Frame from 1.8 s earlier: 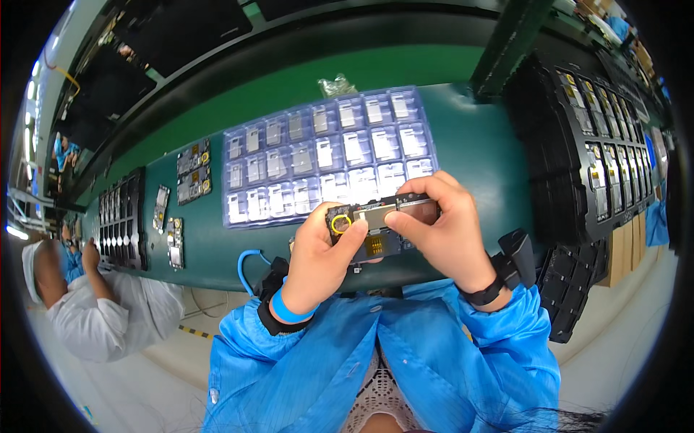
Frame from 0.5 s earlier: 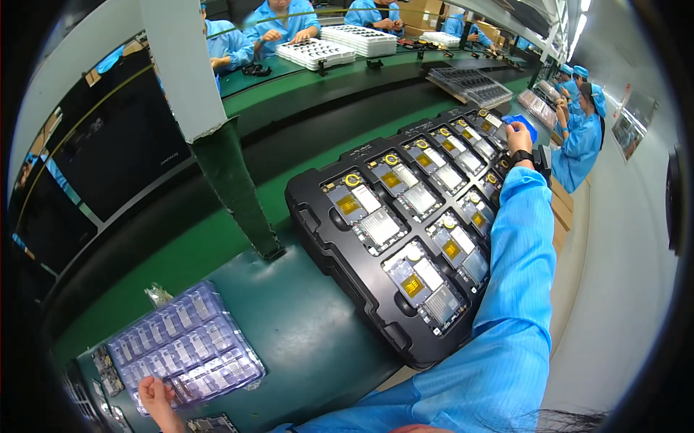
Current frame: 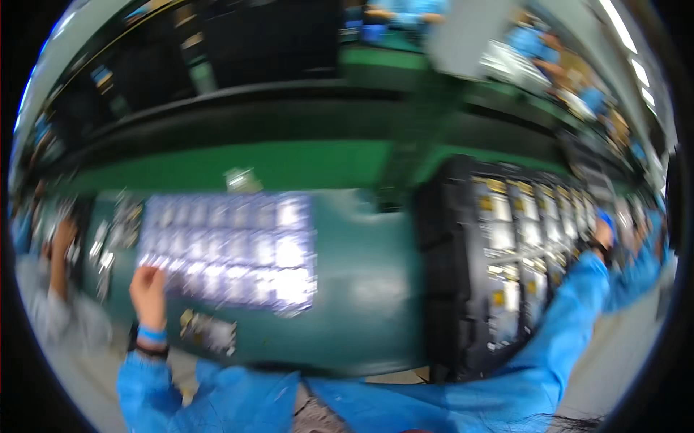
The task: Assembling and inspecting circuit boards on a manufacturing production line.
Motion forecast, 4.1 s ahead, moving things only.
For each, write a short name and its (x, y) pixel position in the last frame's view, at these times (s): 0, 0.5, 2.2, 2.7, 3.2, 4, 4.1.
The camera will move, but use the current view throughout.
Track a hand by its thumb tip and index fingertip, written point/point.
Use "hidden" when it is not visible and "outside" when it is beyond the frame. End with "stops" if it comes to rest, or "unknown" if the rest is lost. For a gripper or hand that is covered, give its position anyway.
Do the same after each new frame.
clear plastic compartment tray: (228, 249) (226, 246) (104, 234) hidden hidden hidden hidden
left hand: (159, 272)/(157, 273) (180, 298)/(169, 284) (84, 263)/(82, 261) (156, 294)/(161, 289) (165, 319)/(170, 313) (157, 300)/(150, 274) (160, 300)/(153, 274)
right hand: (595, 223)/(598, 221) (488, 336)/(493, 309) unknown

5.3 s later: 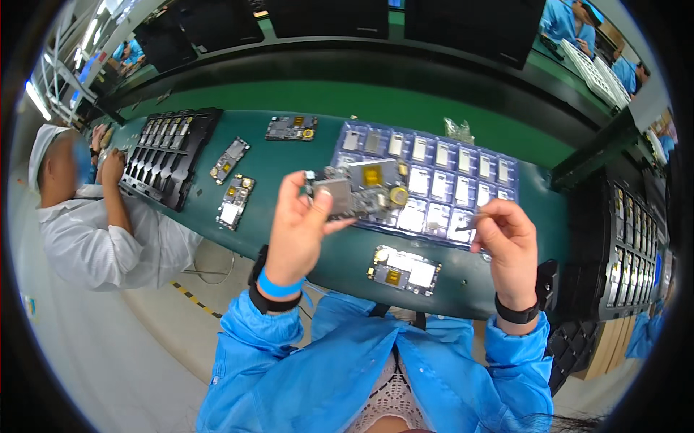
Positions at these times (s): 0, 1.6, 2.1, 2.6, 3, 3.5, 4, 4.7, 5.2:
circuit board with yellow ring: (358, 189) (465, 257) (467, 257) (468, 257) (466, 255) (465, 256) (466, 257) (466, 262) (468, 262)
small metal shield cover: (468, 225) (474, 251) (474, 250) (474, 250) (470, 254) stops
left hand: (323, 189)/(316, 173) (445, 262)/(450, 234) (447, 264)/(453, 235) unknown
right hand: (484, 221)/(482, 210) (483, 252)/(487, 244) (483, 250)/(485, 242) (483, 250)/(486, 242) (478, 252)/(485, 245) (477, 255)/(486, 248) (481, 255)/(492, 251) (481, 255)/(497, 241) (486, 253)/(500, 244)

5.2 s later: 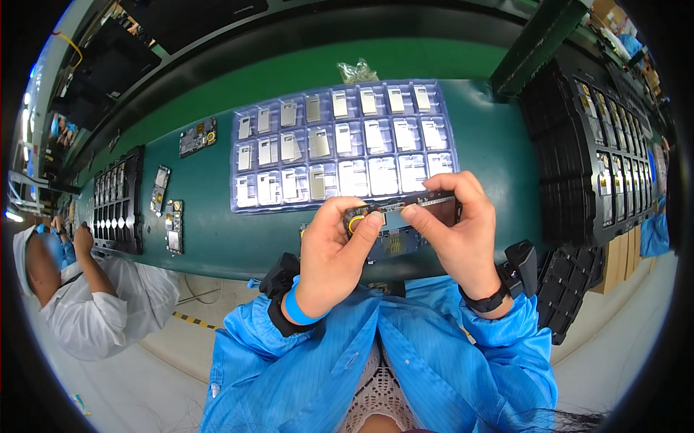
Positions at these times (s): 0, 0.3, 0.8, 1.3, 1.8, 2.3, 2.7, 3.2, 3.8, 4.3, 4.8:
circuit board with yellow ring: (400, 223) (397, 196) (395, 196) (390, 215) (386, 222) (387, 221) (401, 210) (401, 214) stops
small metal shield cover: (395, 219) (390, 200) (394, 201) (392, 205) (393, 214) (390, 238) (439, 196) (409, 207) (405, 211) (405, 210) (401, 214)
left hand: (376, 219)/(369, 209) (369, 212)/(359, 201) (376, 211)/(364, 200) (374, 211)/(372, 197) (371, 202)/(378, 198) (379, 206)/(384, 202) (373, 208)/(375, 192) (380, 225)/(379, 197) (381, 228)/(382, 197) (383, 226)/(384, 197) (384, 221)/(380, 205)
right hand: (411, 210)/(427, 194) (409, 213)/(422, 193) (400, 204)/(414, 192) (403, 220)/(415, 208) (396, 224)/(399, 210) (403, 231)/(411, 223) (438, 204)/(432, 181) (422, 208)/(422, 192) (416, 208)/(419, 203) (417, 207)/(419, 203) (411, 211)/(423, 204)

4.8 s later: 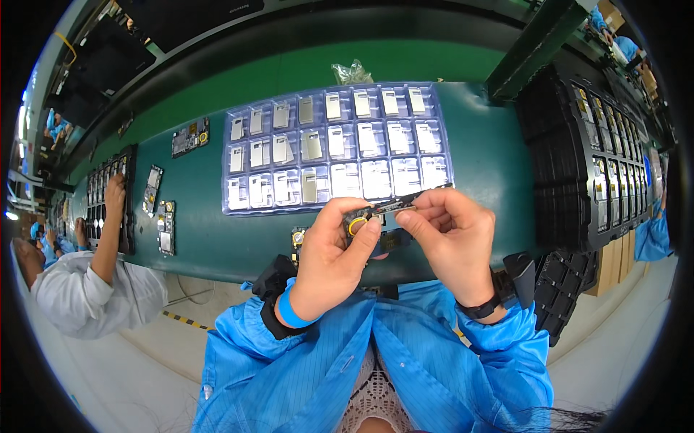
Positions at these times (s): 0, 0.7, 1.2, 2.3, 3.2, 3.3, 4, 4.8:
circuit board with yellow ring: (393, 222) (392, 225) (392, 226) (392, 223) (396, 222) (396, 222) (401, 228) (408, 231)
left hand: (377, 225)/(373, 207) (379, 228)/(370, 212) (375, 230)/(368, 220) (373, 228)/(367, 216) (373, 226)/(367, 216) (373, 226)/(367, 216) (382, 217)/(374, 212) (391, 208)/(390, 205)
right hand: (405, 214)/(416, 207) (409, 217)/(423, 212) (406, 219)/(429, 208) (410, 221)/(420, 209) (408, 212)/(421, 201) (409, 209)/(423, 197) (413, 218)/(419, 200) (423, 218)/(426, 204)

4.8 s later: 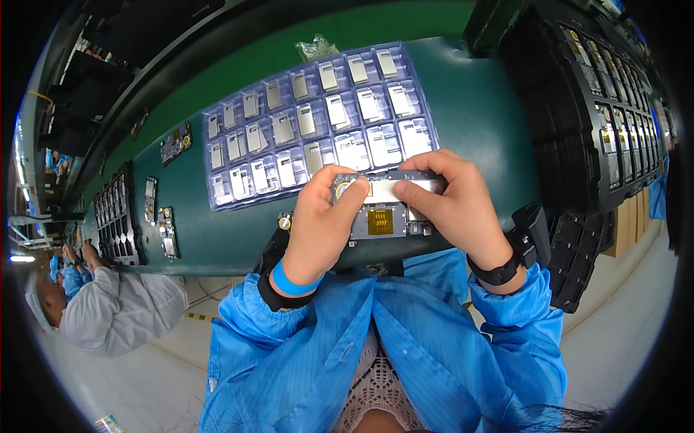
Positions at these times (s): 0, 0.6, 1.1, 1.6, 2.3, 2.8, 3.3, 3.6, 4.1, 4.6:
circuit board with yellow ring: (388, 204) (410, 192) (441, 187) (661, 188) (425, 172) (385, 141) (415, 144) (482, 147) (441, 75) (501, 144)
small metal shield cover: (382, 192) (406, 187) (440, 179) (668, 181) (418, 159) (374, 130) (398, 134) (463, 135) (480, 127) (495, 120)
black plastic compartment tray: (579, 258) (579, 258) (579, 258) (579, 258) (557, 243) (561, 246) (591, 314) (639, 295) (573, 158) (602, 132)
left hand: (364, 181)/(366, 178) (385, 182)/(378, 176) (423, 187)/(418, 161) (374, 160)/(365, 133) (410, 176)/(409, 161) (359, 143)/(359, 131) (384, 146)/(384, 126) (450, 142)/(464, 126) (421, 63)/(439, 52) (498, 120)/(490, 72)
right hand: (402, 188)/(406, 172) (425, 177)/(429, 168) (464, 185)/(465, 166) (669, 201)/(670, 192) (570, 279)/(577, 288) (568, 291)/(568, 291) (567, 384)/(574, 378) (594, 393)/(604, 381) (649, 239)/(650, 214) (650, 242)/(664, 248)

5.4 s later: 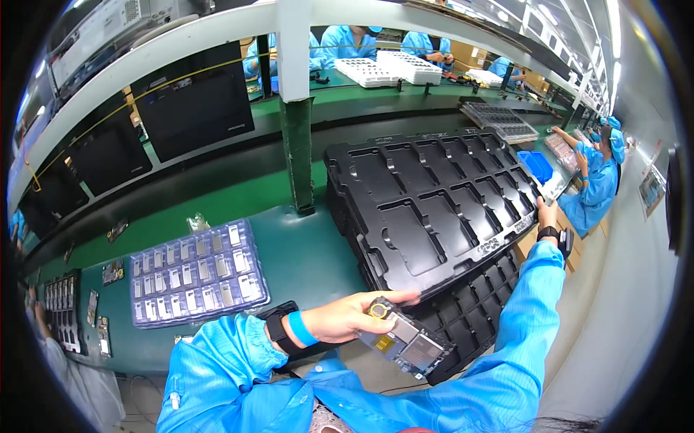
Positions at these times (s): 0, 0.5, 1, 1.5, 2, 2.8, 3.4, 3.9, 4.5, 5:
circuit board with yellow ring: (403, 338) (420, 328) (326, 341) (429, 239) (432, 237) (423, 231) (429, 230) hidden hidden hidden
small metal shield cover: (402, 327) (423, 321) (320, 328) (422, 223) (433, 225) (425, 224) (432, 224) hidden hidden hidden
small metal shield cover: hidden hidden hidden hidden (179, 304) (157, 308) (149, 309) (146, 310) (143, 310) hidden
circuit board with yellow ring: (117, 229) (117, 229) (117, 229) (117, 229) (117, 229) (117, 229) (117, 229) (117, 229) (156, 220) (110, 284)
left hand: (392, 320)/(411, 291) (412, 319)/(421, 309) (302, 330)/(311, 311) (215, 312)/(219, 277) (157, 299)/(160, 288) (141, 300)/(143, 294) (134, 303)/(136, 299) (136, 301)/(138, 298) (141, 311)/(143, 307) (124, 303)/(113, 279)
right hand: (540, 194)/(553, 196) (374, 254)/(368, 210) (368, 243)/(369, 205) (453, 238)/(455, 225) (459, 239)/(450, 247) (433, 247)/(450, 235) (431, 251)/(442, 239) (196, 220)/(202, 210) (165, 216)/(155, 206) (132, 271)/(123, 265)

